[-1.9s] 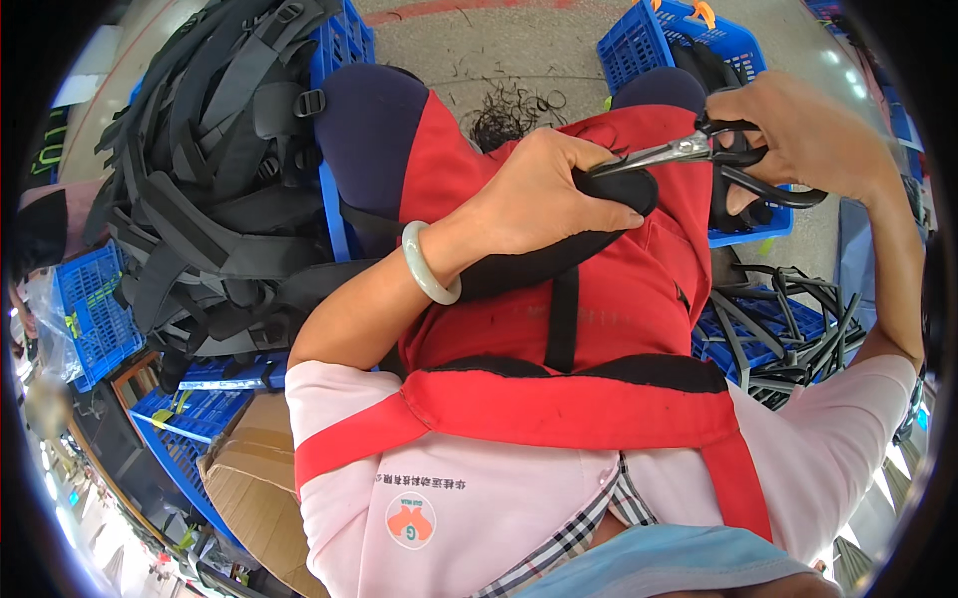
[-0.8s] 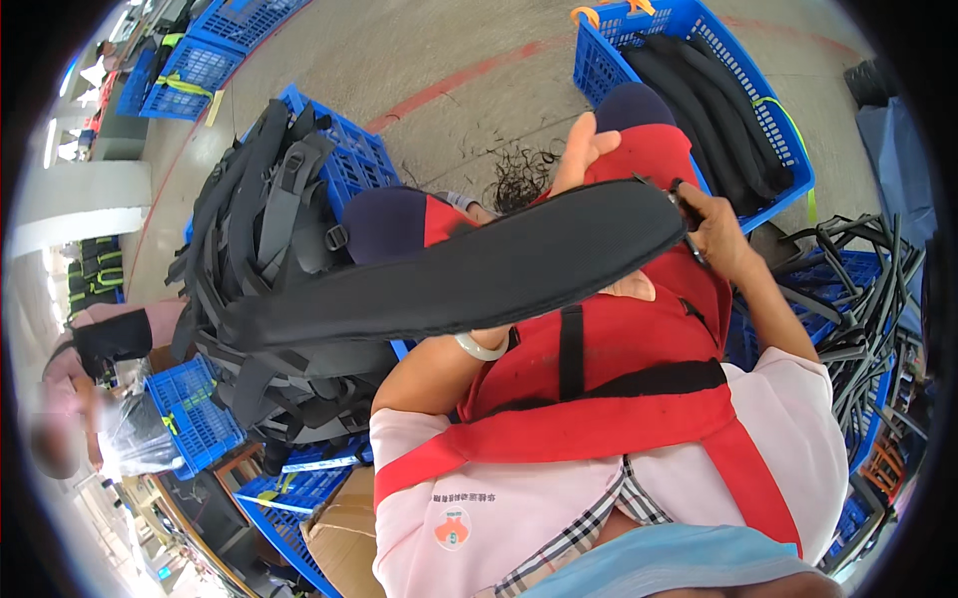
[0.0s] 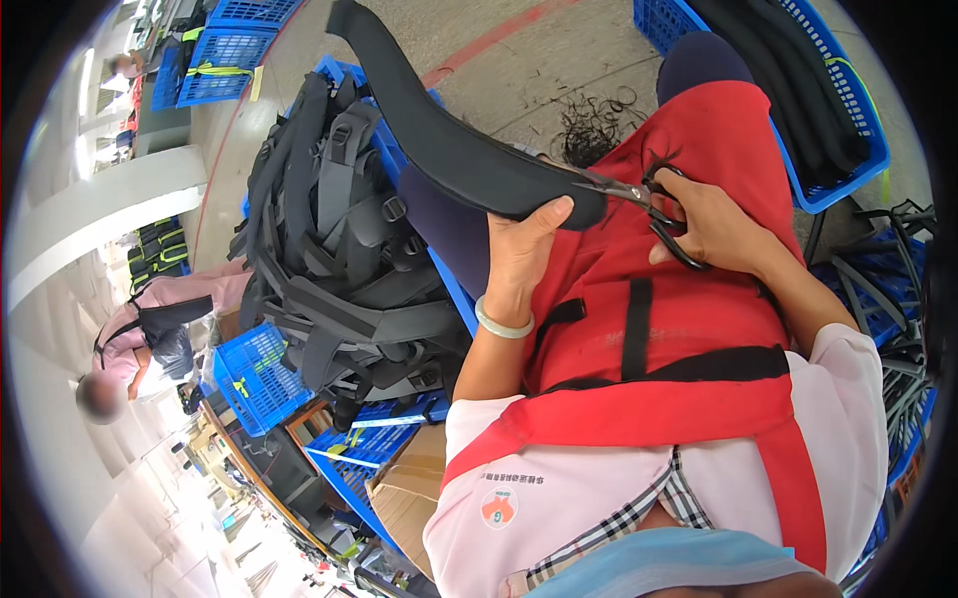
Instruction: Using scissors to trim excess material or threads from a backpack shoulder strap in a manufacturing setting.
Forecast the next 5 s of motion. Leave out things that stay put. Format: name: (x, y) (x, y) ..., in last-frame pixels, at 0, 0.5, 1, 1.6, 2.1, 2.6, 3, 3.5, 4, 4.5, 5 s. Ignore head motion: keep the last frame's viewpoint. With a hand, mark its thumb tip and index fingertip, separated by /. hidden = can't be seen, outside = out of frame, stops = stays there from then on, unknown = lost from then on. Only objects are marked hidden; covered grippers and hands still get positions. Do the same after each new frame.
black-handled metal scissors: (641, 196) (626, 203) (628, 209) (633, 216) (630, 213) (634, 214) (628, 211) (642, 174) (624, 20) (580, 136) (580, 166)
black padded shoulder strap: (442, 147) (449, 151) (449, 157) (442, 159) (454, 157) (445, 156) (454, 157) (493, 119) (568, 72) (470, 159) (481, 162)
left hand: (568, 202)/(547, 165) (563, 207)/(541, 168) (566, 214)/(545, 178) (558, 220)/(539, 185) (562, 219)/(540, 180) (562, 218)/(538, 176) (568, 219)/(547, 186) (602, 240)/(594, 206) (560, 170)/(530, 132) (472, 171)/(469, 153) (509, 188)/(499, 158)
right hand: (652, 265)/(659, 196) (642, 278)/(648, 205) (650, 293)/(649, 214) (649, 290)/(647, 215) (644, 286)/(650, 222) (646, 280)/(651, 220) (637, 269)/(658, 228) (633, 221)/(655, 205) (599, 89)/(617, 70) (613, 191)/(607, 156) (624, 216)/(604, 161)

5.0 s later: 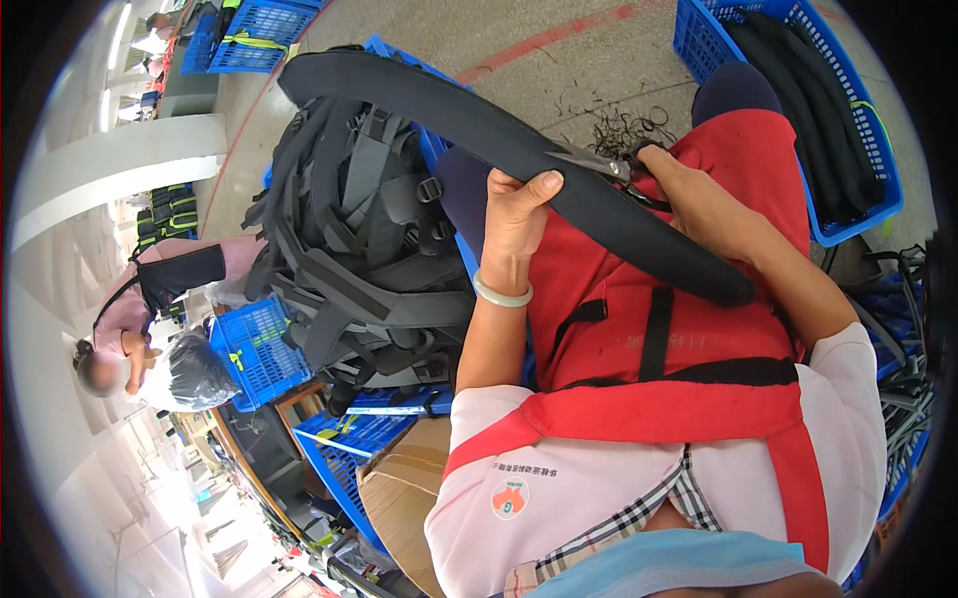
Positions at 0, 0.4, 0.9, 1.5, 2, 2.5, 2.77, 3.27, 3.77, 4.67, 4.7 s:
black-handled metal scissors: (620, 170) (615, 176) (659, 134) (836, 110) (816, 116) (798, 145) (794, 107) (701, 43) (675, 67) (609, 170) (609, 169)
black padded shoulder strap: (524, 154) (528, 158) (558, 153) (798, 77) (787, 89) (787, 89) hidden hidden hidden hidden hidden
black padded shoulder strap: hidden hidden hidden hidden hidden hidden hidden (344, 290) (308, 306) (481, 184) (484, 184)
left hand: (554, 180)/(548, 150) (558, 184)/(548, 152) (576, 170)/(573, 153) (614, 151)/(622, 139) (630, 175)/(632, 164) (649, 200)/(655, 186) (589, 173)/(591, 162) (366, 298)/(336, 318) (275, 303)/(271, 276) (474, 188)/(473, 165) (480, 189)/(473, 168)
right hand: (656, 223)/(643, 168) (641, 222)/(637, 181) (649, 184)/(659, 167) (813, 90)/(811, 102) (805, 125)/(815, 127) (793, 158)/(801, 157) (794, 118)/(798, 118) (716, 56)/(715, 40) (664, 81)/(668, 76) (599, 215)/(611, 197) (600, 216)/(611, 198)

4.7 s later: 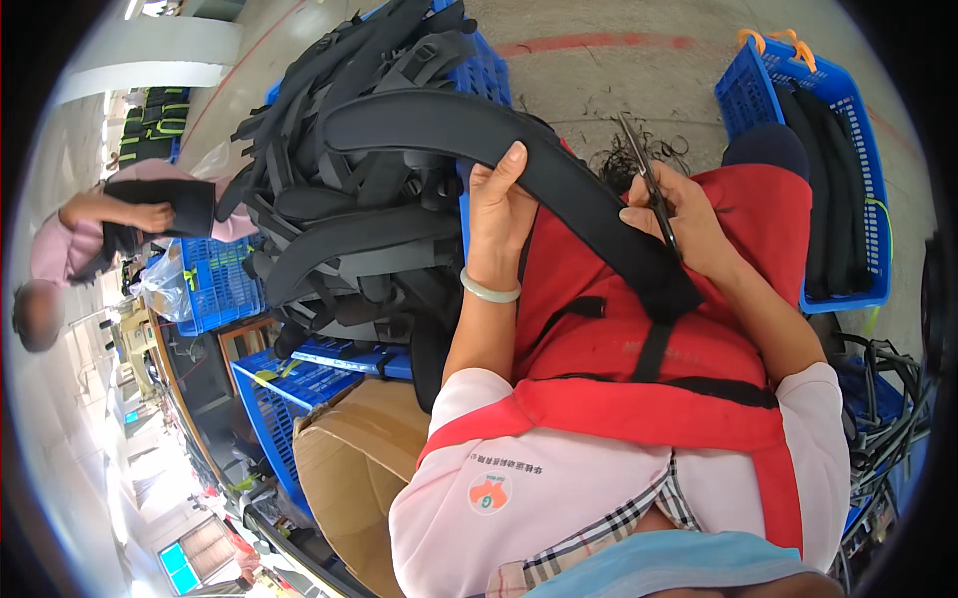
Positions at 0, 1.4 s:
black-handled metal scissors: (648, 176) (614, 164)
right hand: (626, 218)/(641, 204) (626, 243)/(641, 177)

